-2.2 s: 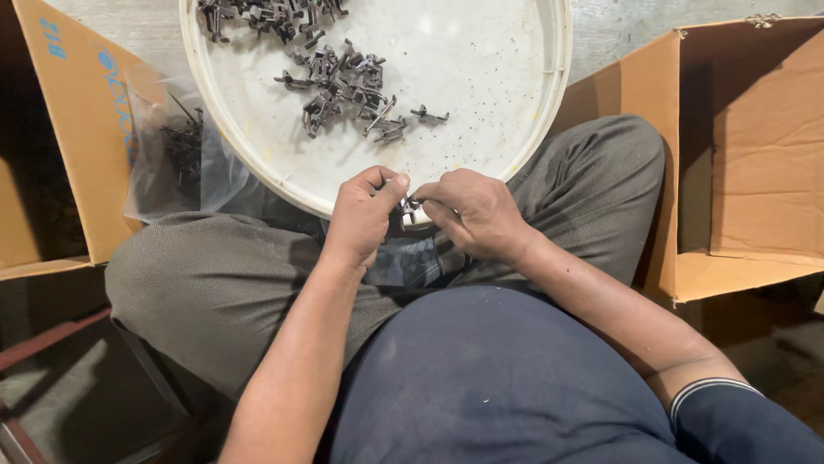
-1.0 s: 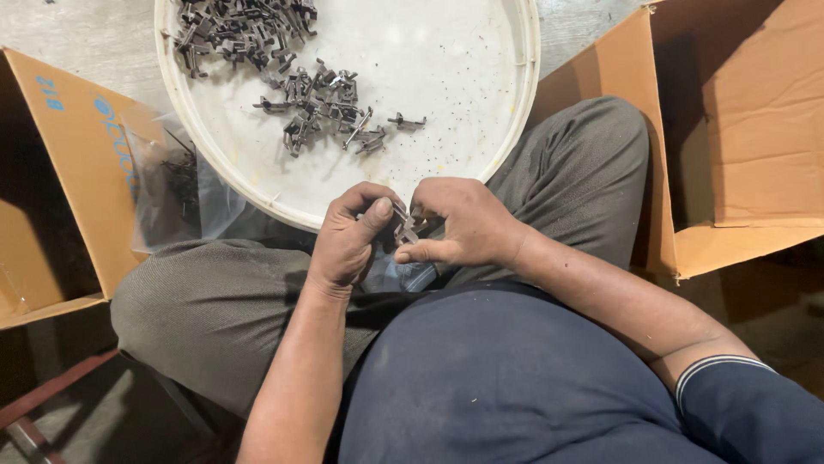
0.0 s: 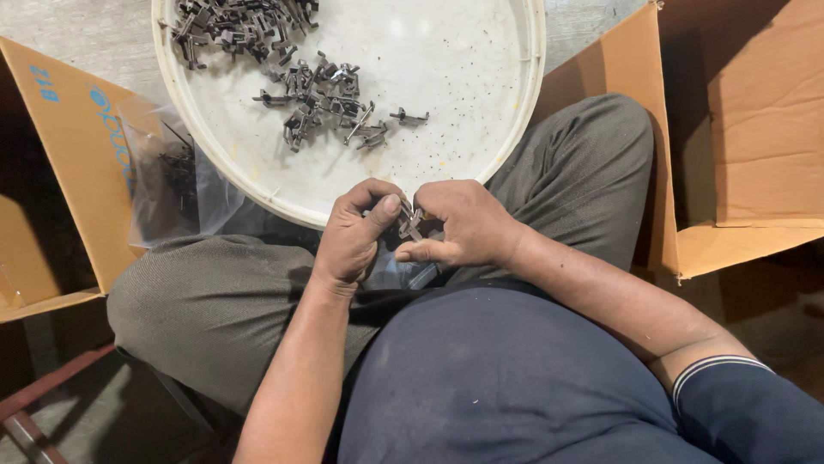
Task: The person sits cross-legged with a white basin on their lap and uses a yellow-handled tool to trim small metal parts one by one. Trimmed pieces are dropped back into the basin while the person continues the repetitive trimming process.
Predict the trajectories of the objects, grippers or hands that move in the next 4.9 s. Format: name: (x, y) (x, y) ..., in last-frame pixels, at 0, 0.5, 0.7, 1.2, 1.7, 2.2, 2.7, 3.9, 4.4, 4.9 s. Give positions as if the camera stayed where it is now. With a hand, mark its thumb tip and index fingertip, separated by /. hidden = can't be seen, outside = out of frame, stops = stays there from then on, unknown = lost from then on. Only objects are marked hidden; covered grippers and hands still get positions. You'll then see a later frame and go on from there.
yellow-handled trimming knife: (426, 219) (436, 207) (442, 212) (442, 203) (439, 210) hidden hidden (427, 193) (420, 158) (471, 139)
small dark metal clip: (411, 223) (398, 216) (397, 211) (410, 203) (413, 209) (415, 210) (413, 209) (400, 205) (331, 199) hidden
handful of dark metal clips: (389, 236) (381, 235) (384, 232) (390, 240) (388, 248) (389, 248) (388, 248) (384, 238) (332, 212) (347, 208)
left hand: (393, 200)/(401, 201) (378, 196)/(387, 196) (385, 195)/(388, 183) (400, 200)/(407, 213) (404, 206)/(412, 219) (405, 206)/(412, 221) (406, 205)/(413, 220) (393, 198)/(399, 209) (315, 166)/(314, 166) (327, 175)/(336, 163)
right hand: (403, 259)/(438, 223) (407, 232)/(414, 200) (410, 224)/(410, 200) (402, 222)/(438, 199) (401, 232)/(440, 210) (405, 230)/(444, 212) (402, 229)/(437, 210) (402, 213)/(401, 195) (394, 161)/(392, 151) (406, 146)/(416, 136)

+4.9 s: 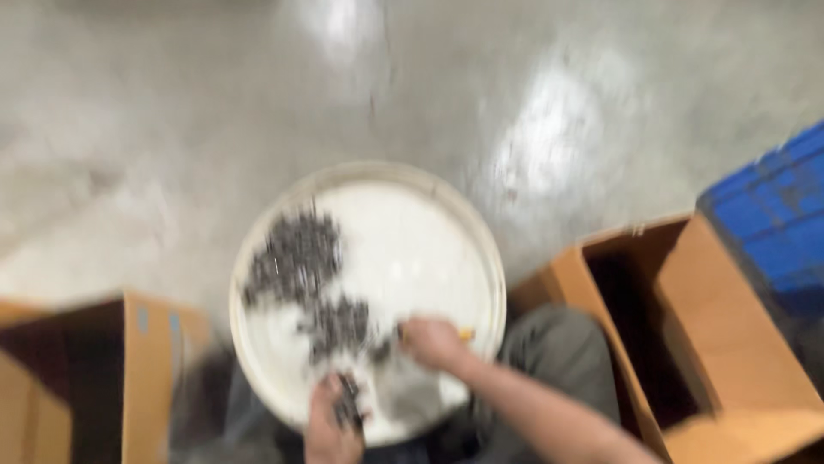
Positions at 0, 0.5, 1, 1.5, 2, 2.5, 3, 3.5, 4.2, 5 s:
yellow-handled trimming knife: (451, 335) (400, 363) (418, 368) (404, 362) (393, 371) (380, 380) (378, 377) (381, 378) (413, 365) (420, 380)
small dark metal clip: (400, 334) (392, 387) (393, 377) (374, 368) (359, 392) (359, 379) (360, 378) (363, 383) (380, 380) (381, 391)
handful of dark metal clips: (348, 406) (365, 399) (380, 392) (360, 376) (337, 385) (338, 379) (337, 378) (338, 380) (362, 398) (374, 416)
left hand: (332, 377)/(340, 364) (392, 381)/(385, 358) (397, 369)/(390, 357) (375, 361)/(373, 362) (350, 368)/(345, 379) (346, 367)/(339, 377) (344, 365)/(338, 376) (346, 369)/(339, 379) (374, 374)/(374, 374) (379, 385)/(382, 384)
right hand: (398, 345)/(406, 335) (380, 385)/(398, 376) (403, 385)/(402, 372) (396, 373)/(397, 370) (392, 383)/(388, 372) (385, 387)/(383, 375) (382, 383)/(381, 375) (384, 387)/(381, 377) (398, 387)/(402, 389) (403, 385)/(420, 379)

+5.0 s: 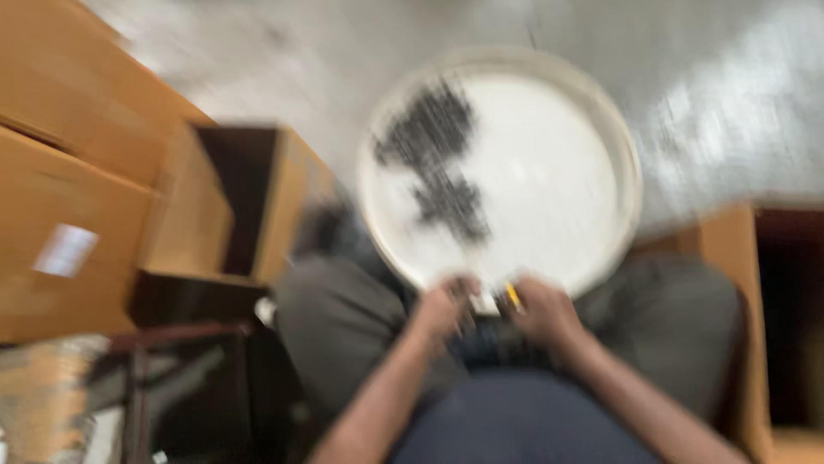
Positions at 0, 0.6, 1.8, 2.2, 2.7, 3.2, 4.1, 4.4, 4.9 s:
yellow-handled trimming knife: (514, 298) hidden (519, 311) (526, 301) (529, 297) (527, 298) (527, 298) (527, 297) (531, 293)
small dark metal clip: (474, 294) (491, 286) (495, 305) (493, 303) (499, 300) (497, 301) stops
handful of dark metal clips: (461, 312) (466, 310) (471, 325) (474, 328) (479, 326) (478, 326) (476, 327) stops
left hand: (473, 288)/(476, 289) (477, 281)/(478, 278) (489, 303)/(487, 297) (485, 294)/(490, 293) (491, 293)/(493, 296) (491, 294)/(492, 296) (487, 292)/(490, 295) (483, 290)/(486, 294) (480, 285)/(485, 292)
right hand: (496, 296)/(514, 297) (524, 291)/(514, 283) (497, 317)/(528, 318) (503, 302)/(533, 304) (504, 300)/(535, 302) (503, 302)/(533, 302) (501, 300)/(532, 304) (500, 299)/(529, 299) (508, 298)/(511, 297)

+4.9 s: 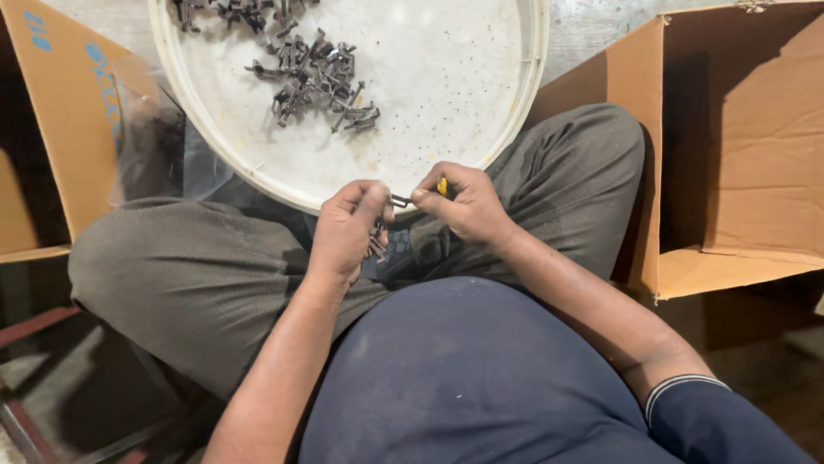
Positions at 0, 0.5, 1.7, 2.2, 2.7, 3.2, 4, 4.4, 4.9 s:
yellow-handled trimming knife: (443, 187) (431, 190) (453, 181) (465, 174) (441, 196) (428, 221) (430, 222) (427, 222) (432, 229)
small dark metal clip: (398, 201) (396, 201) (428, 193) (441, 191) (402, 216) (408, 229) stops
handful of dark metal clips: (376, 241) (378, 239) (396, 210) (394, 219) (392, 226) (394, 246) stops
left hand: (379, 189)/(388, 195) (380, 184)/(386, 191) (415, 204)/(415, 197) (419, 196)/(421, 194) (388, 195)/(393, 201) (399, 201)/(401, 206) stops
right hand: (415, 198)/(419, 195) (409, 203)/(409, 196) (434, 184)/(431, 180) (423, 165)/(424, 164) (423, 236)/(432, 190) (406, 253)/(441, 226) stops

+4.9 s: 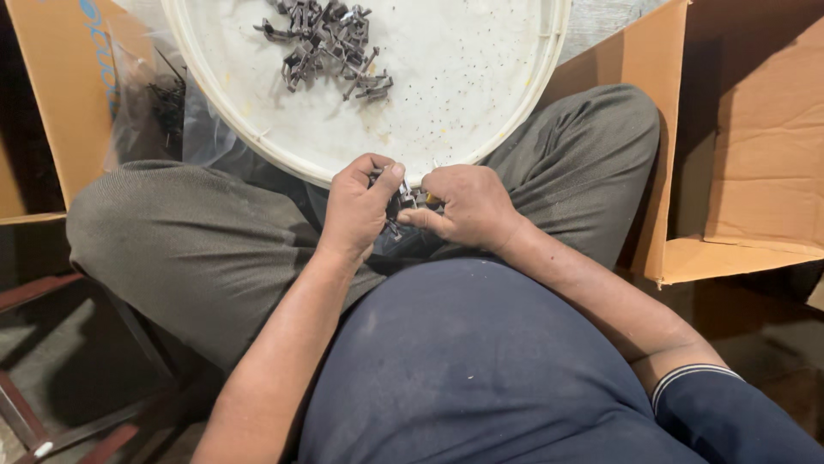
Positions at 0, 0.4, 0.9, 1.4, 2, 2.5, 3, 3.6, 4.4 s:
yellow-handled trimming knife: (431, 198) (438, 183) (431, 175) (424, 187) (430, 188) (433, 193) (435, 194) (435, 197) (443, 194)
right hand: (402, 221)/(438, 201) (415, 202)/(417, 193) (426, 182)/(412, 174) (421, 198)/(409, 176) (426, 187)/(414, 178) (438, 183)/(427, 183) (410, 238)/(441, 200) (409, 237)/(444, 202) (415, 226)/(432, 191)

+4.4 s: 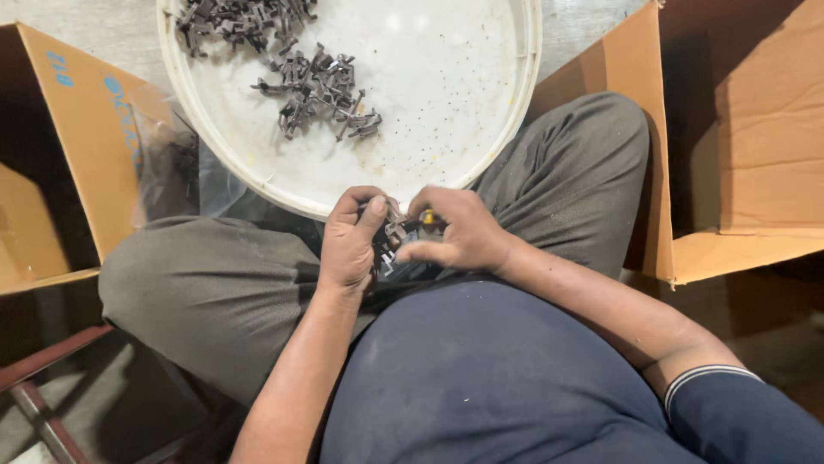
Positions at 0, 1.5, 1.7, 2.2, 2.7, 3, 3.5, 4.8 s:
yellow-handled trimming knife: (427, 219) (439, 193) (441, 195) (426, 114) (459, 147) (422, 164) (466, 163) (423, 184)
small dark metal clip: (395, 224) (406, 204) (399, 205) (340, 203) hidden hidden hidden hidden
small dark metal clip: (363, 126) (363, 126) (363, 126) (363, 126) (387, 137) (402, 165) (444, 158) (395, 192)
handful of dark metal clips: (385, 251) (390, 254) (391, 249) (345, 221) (358, 220) (365, 217) (67, 262) hidden
left hand: (382, 200)/(384, 196) (392, 209)/(399, 208) (388, 203)/(393, 191) (317, 190)/(323, 176) (360, 196)/(341, 173) (346, 192)/(350, 186) outside/(23, 232) (377, 191)/(383, 197)
right hand: (404, 252)/(417, 217) (408, 225)/(421, 189) (412, 210)/(409, 187) (399, 134)/(399, 114) (383, 142)/(395, 136) (405, 178)/(417, 170) (437, 164)/(441, 166) (418, 215)/(412, 182)

